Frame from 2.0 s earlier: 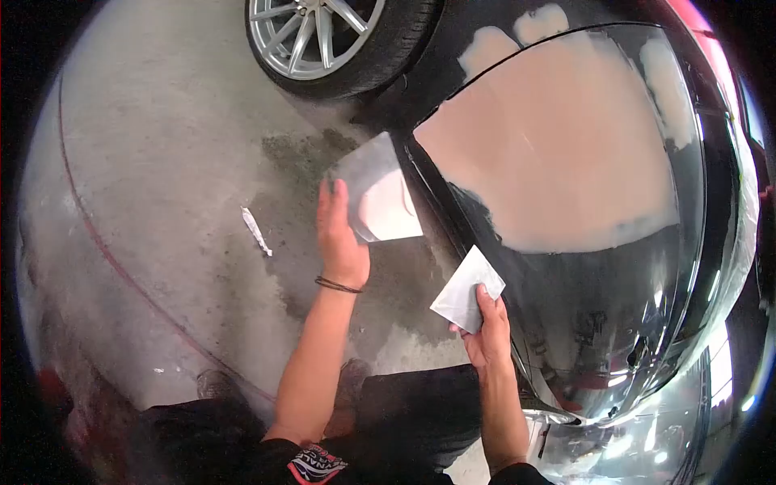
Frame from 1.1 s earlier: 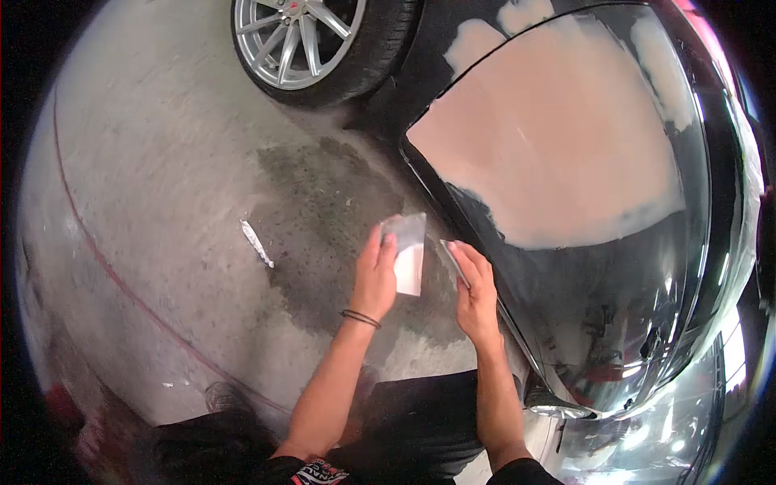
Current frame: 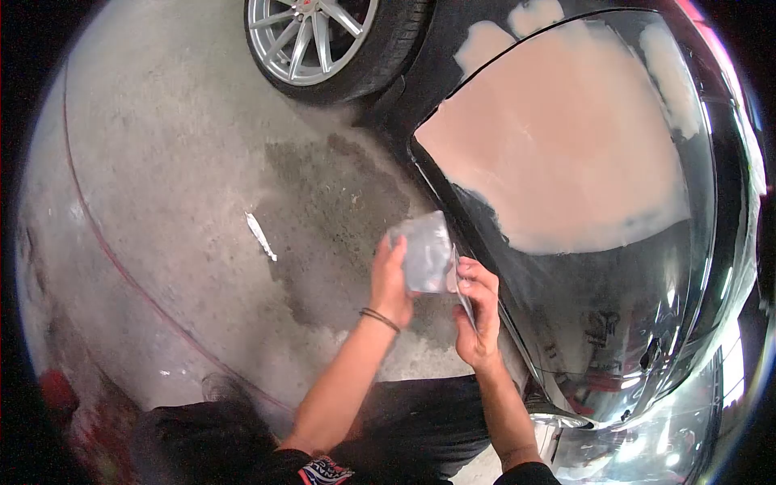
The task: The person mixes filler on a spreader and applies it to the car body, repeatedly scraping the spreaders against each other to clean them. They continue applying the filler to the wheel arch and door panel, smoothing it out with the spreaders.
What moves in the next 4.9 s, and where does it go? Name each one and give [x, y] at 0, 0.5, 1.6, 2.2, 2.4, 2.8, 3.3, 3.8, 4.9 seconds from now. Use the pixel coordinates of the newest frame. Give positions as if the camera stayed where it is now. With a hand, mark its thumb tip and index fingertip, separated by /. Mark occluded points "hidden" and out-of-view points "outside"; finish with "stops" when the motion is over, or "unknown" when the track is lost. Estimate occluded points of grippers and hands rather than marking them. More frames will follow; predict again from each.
large metal spreader: [424, 252] [434, 257] [444, 255] [436, 246] [411, 232] [389, 226] [318, 274] hidden hidden
small metal spreader: [466, 291] [475, 286] [476, 298] [484, 297] [485, 294] [481, 278] [392, 387] hidden hidden
left hand: [405, 236]/[411, 225] [414, 238]/[422, 225] [426, 242]/[435, 232] [411, 228]/[419, 217] [385, 223]/[394, 212] [351, 211]/[373, 200] [236, 238]/[308, 218] unknown
right hand: [451, 310]/[455, 287] [463, 309]/[466, 285] [455, 336]/[462, 306] [469, 314]/[474, 293] [474, 312]/[479, 288] [495, 282]/[487, 249] [414, 360]/[375, 353] outside unknown

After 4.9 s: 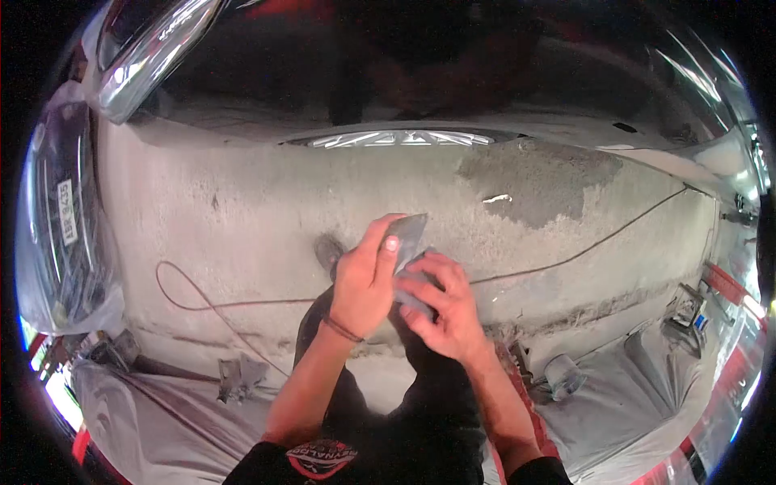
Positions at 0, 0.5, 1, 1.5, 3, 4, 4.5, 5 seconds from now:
large metal spreader: [406, 238] [396, 237] [369, 235] [376, 209] [438, 215] [159, 0] outside [181, 0]
small metal spreader: [415, 284] [463, 205] [496, 215] [459, 153] [470, 262] [491, 203] [466, 163] [515, 164]
left hand: [395, 238]/[399, 216] [389, 220]/[393, 211] [379, 218]/[379, 211] [374, 205]/[373, 199] [433, 197]/[446, 196] unknown
right hand: [411, 308]/[400, 282] [492, 222]/[485, 193] [509, 241]/[521, 209] [426, 144]/[455, 143] [453, 274]/[456, 256] [481, 217]/[508, 196] [445, 160]/[480, 153] [503, 170]/[528, 158]

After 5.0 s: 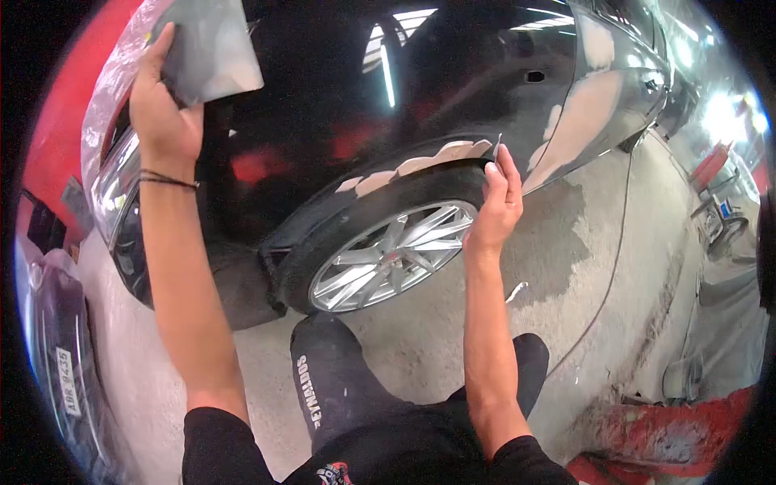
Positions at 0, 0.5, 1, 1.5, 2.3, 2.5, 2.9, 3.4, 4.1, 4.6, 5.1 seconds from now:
large metal spreader: [212, 48] [167, 292] [323, 365] [372, 324] [379, 295] [396, 325] [342, 298] [343, 347] [341, 346] [347, 344] [406, 348]
small metal spreader: [497, 158] [383, 195] [342, 260] [438, 326] [422, 350] [446, 336] [480, 265] [513, 182] [478, 156] [478, 198] [519, 177]
left hand: [162, 37]/[184, 22] [125, 260]/[152, 267] [307, 359]/[320, 355] [347, 309]/[356, 294] [359, 288]/[356, 274] [378, 310]/[381, 295] [319, 308]/[311, 281] [326, 340]/[332, 328] [323, 339]/[330, 327] [331, 336]/[340, 326] [395, 338]/[399, 331]
right hand: [493, 166]/[502, 148] [359, 208]/[388, 175] [321, 285]/[321, 260] [438, 356]/[424, 335] [420, 388]/[407, 365] [442, 364]/[434, 339] [460, 324]/[459, 291] [520, 180]/[519, 165] [463, 176]/[491, 141] [479, 205]/[479, 180] [523, 179]/[520, 167]

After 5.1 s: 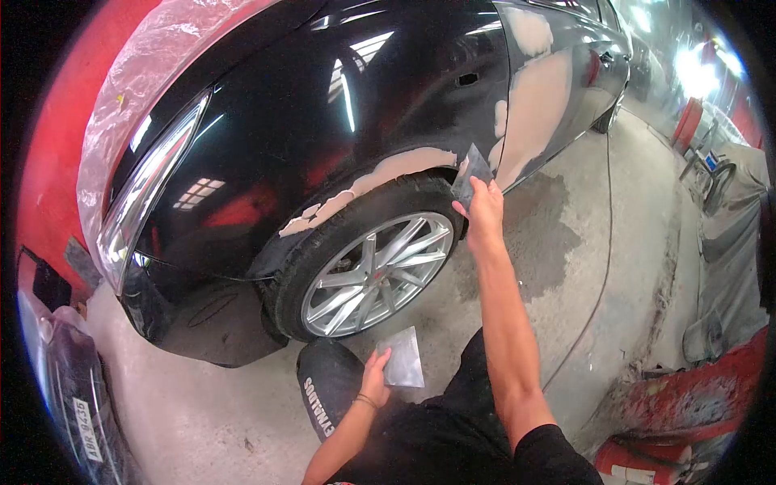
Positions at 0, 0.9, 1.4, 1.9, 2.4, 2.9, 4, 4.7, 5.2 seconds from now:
large metal spreader: [401, 359] [403, 362] [403, 362] [405, 364] [405, 362] [405, 367] [396, 295] [428, 231] [353, 258]
small metal spreader: [472, 176] [471, 170] [463, 158] [467, 183] [457, 162] [355, 195] [438, 303] [447, 176] [356, 216]
left hand: [388, 350]/[392, 344] [391, 353]/[389, 345] [391, 354]/[392, 347] [393, 355]/[385, 347] [392, 353]/[389, 346] [391, 353]/[392, 347] [369, 284]/[380, 275] [404, 223]/[422, 212] [316, 263]/[348, 240]
right hand: [474, 177]/[471, 167] [462, 190]/[472, 158] [446, 172]/[464, 146] [464, 197]/[467, 181] [445, 177]/[460, 155] [350, 225]/[365, 174] [456, 323]/[424, 310] [452, 181]/[453, 172] [379, 223]/[361, 208]

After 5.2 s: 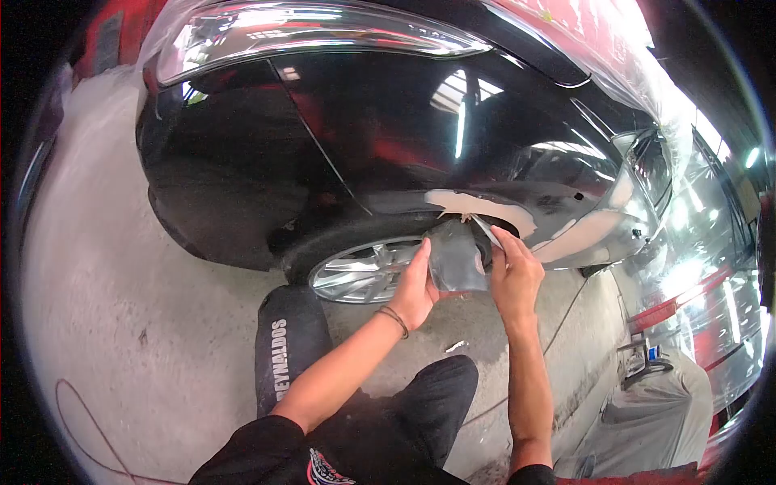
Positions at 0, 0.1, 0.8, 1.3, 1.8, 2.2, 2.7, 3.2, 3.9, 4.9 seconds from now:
large metal spreader: [456, 256] [440, 256] [414, 275] [432, 270] [431, 311] [414, 321] [341, 301] [361, 334] [372, 329] [365, 318]
small metal spreader: [487, 232] [474, 230] [447, 280] [469, 342] [482, 315] [421, 326] [441, 314] [464, 300] [405, 206] [417, 185]
left hand: [425, 237]/[457, 239] [408, 237]/[442, 238] [380, 260]/[399, 257] [404, 261]/[409, 248] [420, 296]/[416, 281] [408, 315]/[411, 300] [311, 292]/[319, 281] [341, 316]/[342, 318] [347, 314]/[354, 312] [336, 305]/[346, 299]
right hand: [500, 249]/[498, 230] [490, 248]/[486, 227] [453, 293]/[447, 270] [483, 343]/[480, 330] [480, 324]/[484, 306] [423, 351]/[409, 334] [484, 314]/[457, 289] [501, 312]/[482, 281] [424, 249]/[389, 225] [438, 224]/[394, 206]

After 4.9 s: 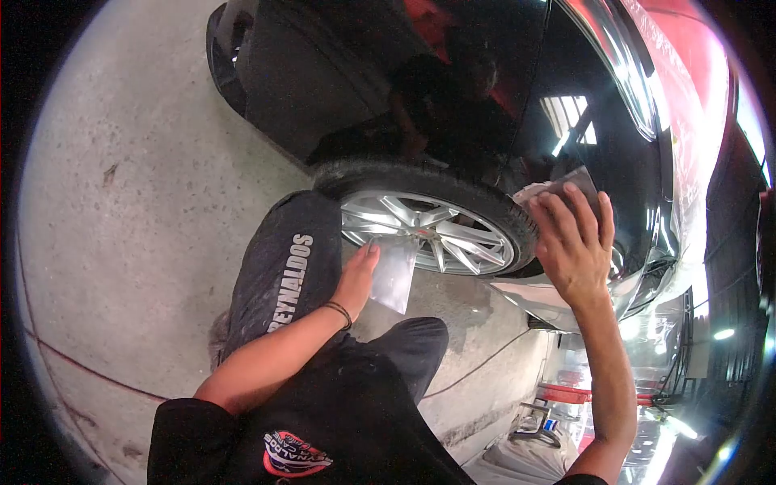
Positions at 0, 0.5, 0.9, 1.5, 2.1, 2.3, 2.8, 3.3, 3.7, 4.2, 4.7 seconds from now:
large metal spreader: [392, 273] [391, 274] [391, 273] [392, 273] [390, 273] [388, 272] [388, 275] [488, 295] [440, 284] [397, 275] [450, 293]
small metal spreader: [563, 199] [545, 206] [535, 186] [533, 187] [540, 184] [559, 205] [584, 266] [503, 346] [556, 284] [547, 197] [513, 331]
left hand: [374, 246]/[376, 242] [373, 247]/[375, 242] [373, 246]/[374, 243] [374, 246]/[380, 243] [373, 245]/[375, 245] [370, 249]/[367, 249] [377, 253]/[376, 248] [478, 277]/[491, 275] [426, 256]/[441, 251] [385, 251]/[388, 245] [438, 269]/[450, 265]
right hand: [550, 240]/[536, 202] [532, 246]/[520, 210] [533, 233]/[515, 202] [530, 235]/[513, 203] [533, 229]/[518, 201] [545, 239]/[534, 213] [571, 285]/[570, 264] [491, 387]/[494, 373] [540, 317]/[540, 286] [534, 252]/[527, 212] [500, 374]/[503, 348]

